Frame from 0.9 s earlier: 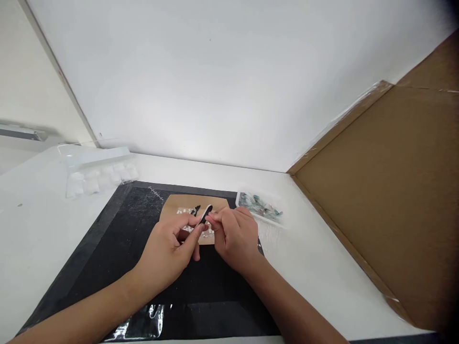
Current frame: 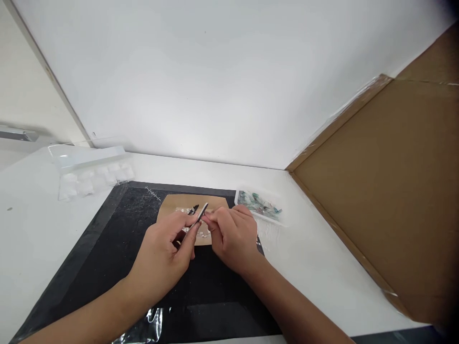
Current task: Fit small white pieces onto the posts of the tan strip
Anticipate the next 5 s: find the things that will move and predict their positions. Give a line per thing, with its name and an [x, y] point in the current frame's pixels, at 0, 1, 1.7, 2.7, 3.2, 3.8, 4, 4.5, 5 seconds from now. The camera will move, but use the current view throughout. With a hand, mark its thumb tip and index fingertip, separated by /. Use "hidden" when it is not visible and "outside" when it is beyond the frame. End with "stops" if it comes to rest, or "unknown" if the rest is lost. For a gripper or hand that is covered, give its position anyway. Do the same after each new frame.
black nail file: [196, 221] [199, 222] [203, 224] [192, 221] [194, 221] [189, 225] [187, 224] [178, 209] [178, 208]
small artificial nail tip: [203, 217] [212, 210] [229, 207] [215, 217] [212, 224] [210, 227] [220, 217] [266, 187] hidden
left hand: [201, 227]/[204, 226] [201, 227]/[205, 223] [207, 232]/[205, 220] [204, 227]/[208, 217] [206, 232]/[210, 224] [202, 233]/[206, 235] [199, 231]/[203, 232] [194, 212]/[193, 216] [191, 211]/[192, 211]
right hand: [211, 212]/[215, 224] [215, 209]/[219, 217] [233, 207]/[230, 213] [220, 214]/[220, 218] [212, 226]/[218, 228] [212, 225]/[219, 228] [222, 213]/[227, 218] [269, 185]/[266, 183] [264, 192]/[261, 183]

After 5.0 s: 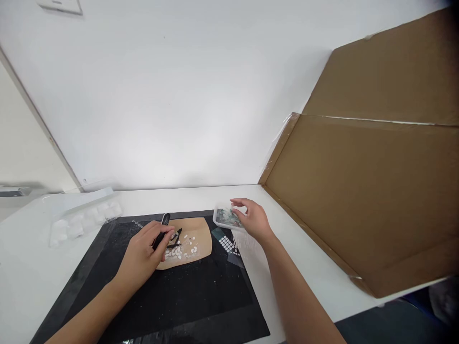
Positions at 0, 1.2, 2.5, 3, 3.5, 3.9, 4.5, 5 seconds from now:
black nail file: [161, 233] [162, 229] [163, 231] [163, 232] [170, 233] [176, 240] stops
small artificial nail tip: hidden hidden hidden hidden [223, 211] [194, 232] [187, 240] [187, 239]
left hand: [172, 233]/[174, 234] [166, 233]/[161, 210] [169, 236]/[164, 213] [169, 235]/[164, 215] [177, 237]/[176, 230] [184, 244]/[184, 236] [186, 246]/[188, 239] [187, 246]/[190, 242]
right hand: [235, 207]/[232, 200] [243, 217]/[241, 214] [247, 201]/[245, 200] [240, 206]/[237, 201] [223, 211]/[226, 216] [196, 232]/[198, 234] [190, 240]/[189, 241] [190, 240]/[189, 238]

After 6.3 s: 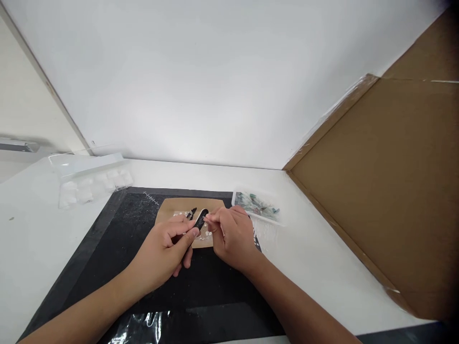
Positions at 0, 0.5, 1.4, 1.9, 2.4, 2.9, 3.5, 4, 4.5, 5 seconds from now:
left hand: [201, 230]/[196, 254] [202, 231]/[191, 261] [200, 234]/[189, 266] [191, 225]/[203, 212] stops
right hand: [211, 220]/[214, 230] [210, 222]/[212, 233] [211, 222]/[213, 232] [283, 185]/[281, 187] unknown

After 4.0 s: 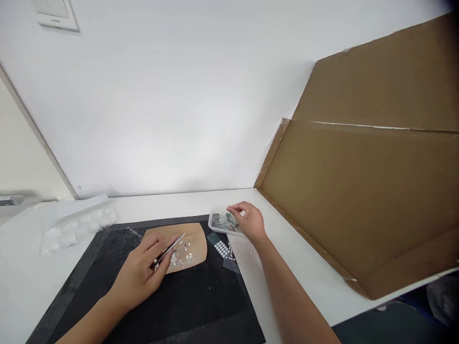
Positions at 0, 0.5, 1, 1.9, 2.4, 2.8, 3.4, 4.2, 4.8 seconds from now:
right hand: [229, 207]/[229, 211] [246, 212]/[242, 196] [232, 222]/[232, 213] [236, 212]/[238, 216] [239, 230]/[244, 229] [239, 218]/[241, 222] [237, 218]/[236, 217] [236, 217]/[234, 216] [234, 215]/[232, 211]

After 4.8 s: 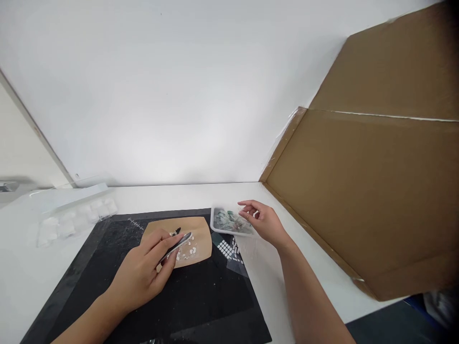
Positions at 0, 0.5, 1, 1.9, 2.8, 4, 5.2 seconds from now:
small artificial nail tip: hidden hidden hidden [198, 232] [190, 237] [185, 242] [185, 246]
left hand: [171, 251]/[184, 235] [172, 253]/[185, 236] [173, 250]/[184, 235] [183, 246]/[189, 241] [185, 250]/[191, 252] stops
right hand: [240, 210]/[238, 206] [238, 207]/[237, 208] [240, 211]/[233, 203] [202, 230]/[198, 234] [193, 239]/[192, 239] [189, 239]/[194, 249] [190, 240]/[196, 252]

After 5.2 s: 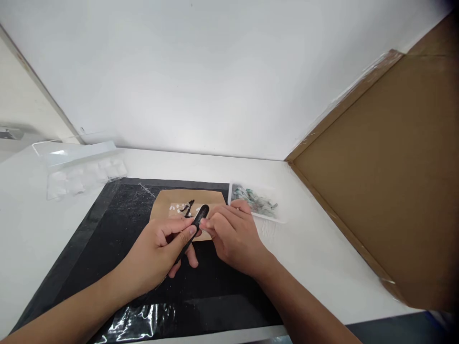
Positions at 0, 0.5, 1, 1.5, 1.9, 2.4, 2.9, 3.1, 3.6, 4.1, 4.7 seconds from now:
black nail file: [194, 226] [192, 223] [194, 220] [195, 220] [193, 223] [192, 220] [193, 219] [190, 217] [186, 212] [189, 220] [191, 222]
small artificial nail tip: [202, 223] [202, 212] [204, 208] [203, 207] [198, 217] [200, 217] [211, 206] [214, 204] [214, 204] [205, 211] [205, 214]
left hand: [200, 226]/[206, 231] [199, 225]/[203, 232] [199, 225]/[194, 250] [198, 225]/[191, 254] [197, 226]/[195, 254] [197, 227]/[190, 259] [196, 222]/[206, 214] [196, 221]/[202, 205] [193, 216]/[196, 201] [198, 222]/[199, 210] [196, 224]/[198, 240]
right hand: [208, 217]/[214, 231] [209, 212]/[214, 226] [209, 210]/[214, 224] [205, 210]/[212, 226] [207, 210]/[214, 226] [208, 212]/[214, 226] [214, 208]/[214, 215] [217, 206]/[216, 210] [217, 209]/[217, 207] [211, 215]/[209, 219] [209, 213]/[210, 219]

